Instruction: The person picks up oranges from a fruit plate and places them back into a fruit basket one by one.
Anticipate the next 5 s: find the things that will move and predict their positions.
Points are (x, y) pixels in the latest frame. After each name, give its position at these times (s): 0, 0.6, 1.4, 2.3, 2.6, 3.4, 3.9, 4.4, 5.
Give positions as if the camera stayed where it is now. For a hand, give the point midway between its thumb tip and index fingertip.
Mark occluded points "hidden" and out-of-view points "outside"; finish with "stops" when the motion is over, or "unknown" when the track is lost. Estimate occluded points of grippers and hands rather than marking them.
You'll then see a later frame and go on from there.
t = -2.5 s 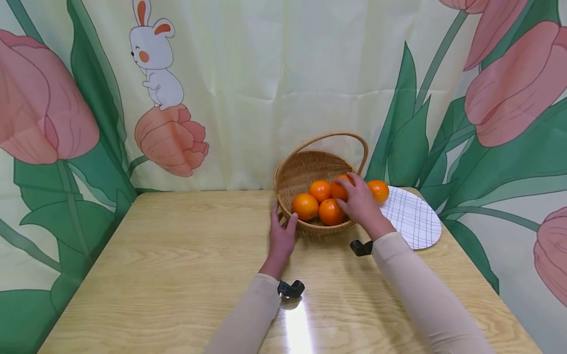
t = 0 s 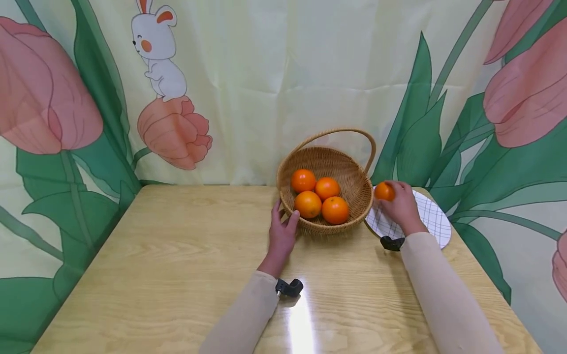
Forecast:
orange: (385, 193) (388, 189) (390, 185) (382, 182) (375, 182) (356, 180) (352, 180) (349, 185) (348, 187)
right hand: (389, 192) (391, 187) (392, 186) (382, 185) (375, 185) (356, 184) (351, 183) (348, 188) (352, 192)

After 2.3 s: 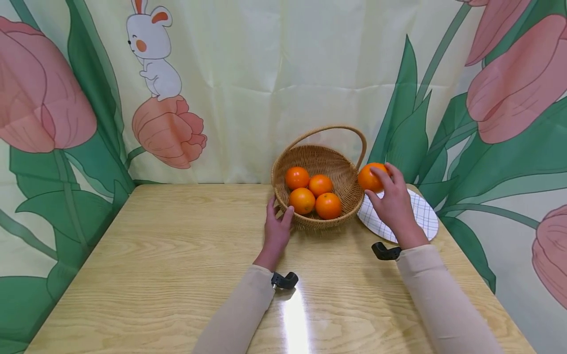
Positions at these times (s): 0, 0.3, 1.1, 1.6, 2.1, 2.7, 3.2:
orange: (372, 178) (366, 178) (348, 176) (344, 176) (341, 181) stops
right hand: (373, 181) (366, 181) (348, 180) (343, 179) (340, 184) (344, 188) (344, 190)

